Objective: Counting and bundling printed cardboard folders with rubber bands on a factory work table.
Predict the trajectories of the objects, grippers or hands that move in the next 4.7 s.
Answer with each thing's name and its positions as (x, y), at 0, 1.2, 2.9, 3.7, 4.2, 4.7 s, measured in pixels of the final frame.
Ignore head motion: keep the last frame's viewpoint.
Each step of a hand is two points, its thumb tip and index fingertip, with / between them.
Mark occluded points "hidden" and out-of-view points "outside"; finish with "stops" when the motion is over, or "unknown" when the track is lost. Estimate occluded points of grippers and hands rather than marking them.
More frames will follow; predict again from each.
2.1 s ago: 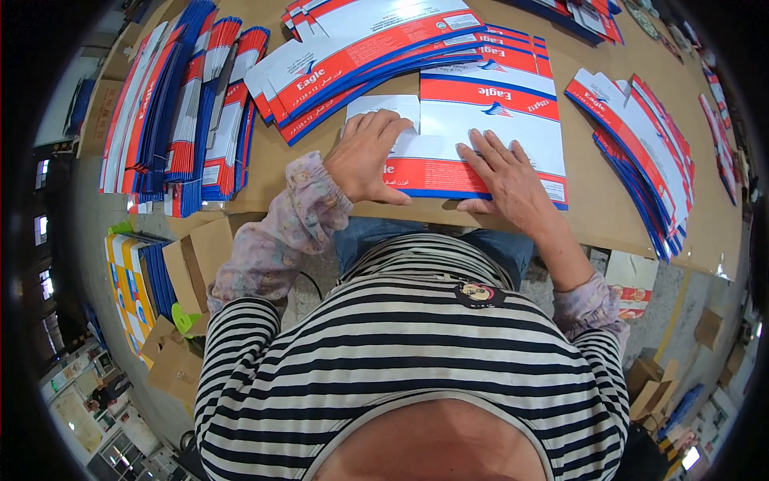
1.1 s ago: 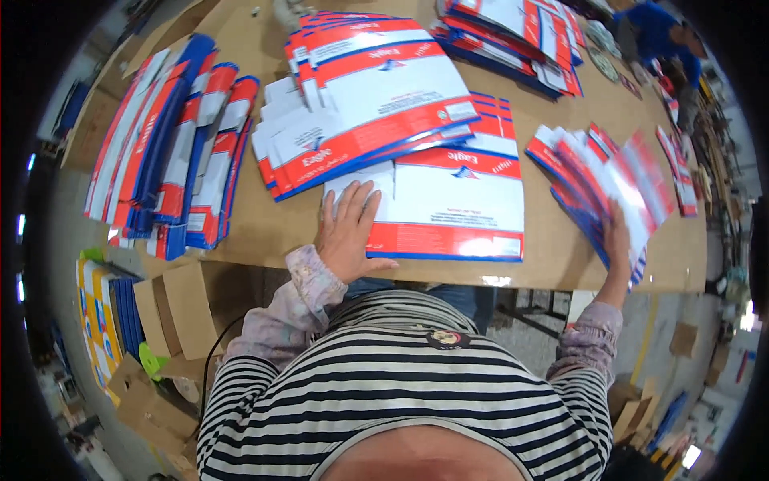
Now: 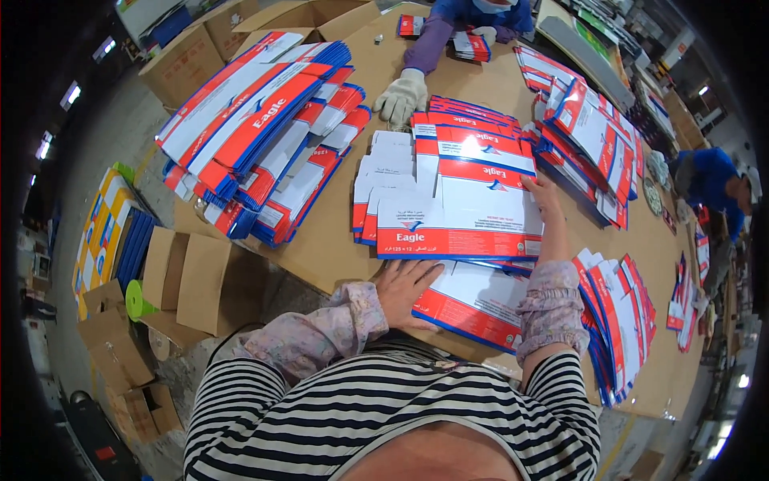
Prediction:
left hand: (433, 330)/(438, 267) (396, 134)/(396, 127) (412, 95)/(409, 102) (434, 323)/(437, 274) (417, 324)/(437, 256) (416, 330)/(442, 262)
right hand: (519, 176)/(523, 181) (518, 181)/(521, 192) (520, 187)/(525, 200) (522, 248)/(540, 209) (465, 343)/(496, 289) (467, 348)/(495, 301)

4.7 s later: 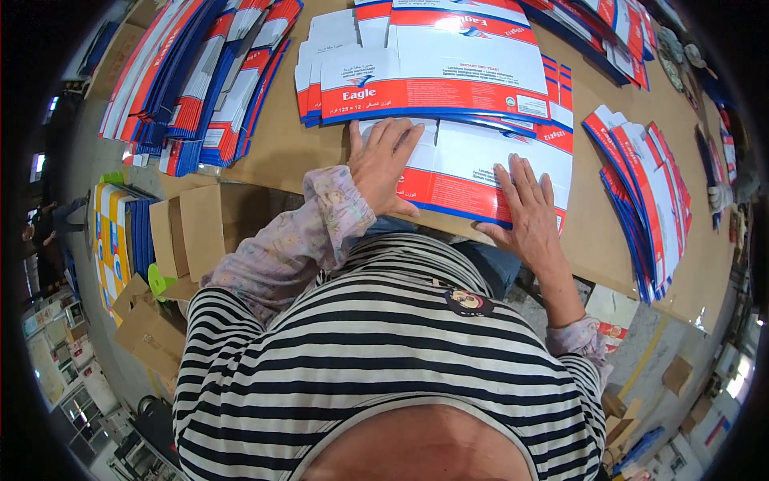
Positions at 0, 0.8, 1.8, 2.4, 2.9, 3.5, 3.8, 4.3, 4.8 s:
red, white and blue Eagle cardboard folder: (469, 162) (486, 166) (658, 198) (653, 198) (653, 198) hidden hidden hidden hidden
red, white and blue Eagle cardboard folder: hidden hidden (483, 158) (475, 160) (654, 117) (659, 201) stops
small stack of Eagle cardboard folders: hidden hidden hidden hidden (482, 149) (482, 149) (488, 163) (484, 170) (466, 163)
left hand: (410, 214)/(421, 126) (400, 199)/(402, 134) (413, 202)/(426, 117) (413, 201)/(441, 131) (422, 155)/(413, 117) (413, 186)/(439, 119) (414, 214)/(454, 160) (413, 222)/(439, 184) (380, 131)/(375, 88)
right hand: (476, 228)/(500, 167) (508, 209)/(498, 172) (613, 215)/(638, 181) (510, 212)/(509, 168) (722, 233)/(724, 208) (638, 213)/(656, 196) (500, 228)/(505, 160) (487, 223)/(491, 174) (549, 221)/(526, 182)

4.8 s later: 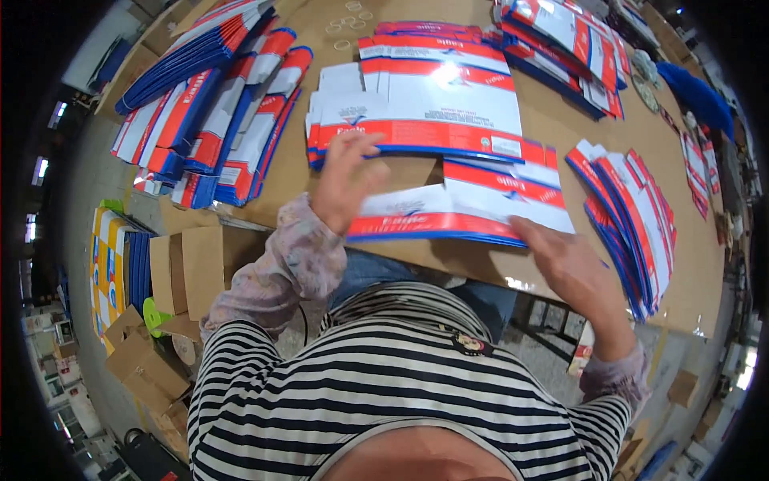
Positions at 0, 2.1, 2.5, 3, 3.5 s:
small stack of Eagle cardboard folders: (463, 204) (493, 147) (492, 99) (512, 182) (533, 61)
large stack of Eagle cardboard folders: (421, 96) (412, 140) (368, 101) (410, 99) hidden
left hand: (385, 177)/(380, 137) (311, 131)/(305, 109) (314, 93)/(333, 96) (429, 173)/(434, 151) outside
right hand: (540, 250)/(517, 217) (554, 161)/(571, 130) (549, 147)/(553, 133) (551, 163)/(544, 150) (665, 118)/(669, 104)

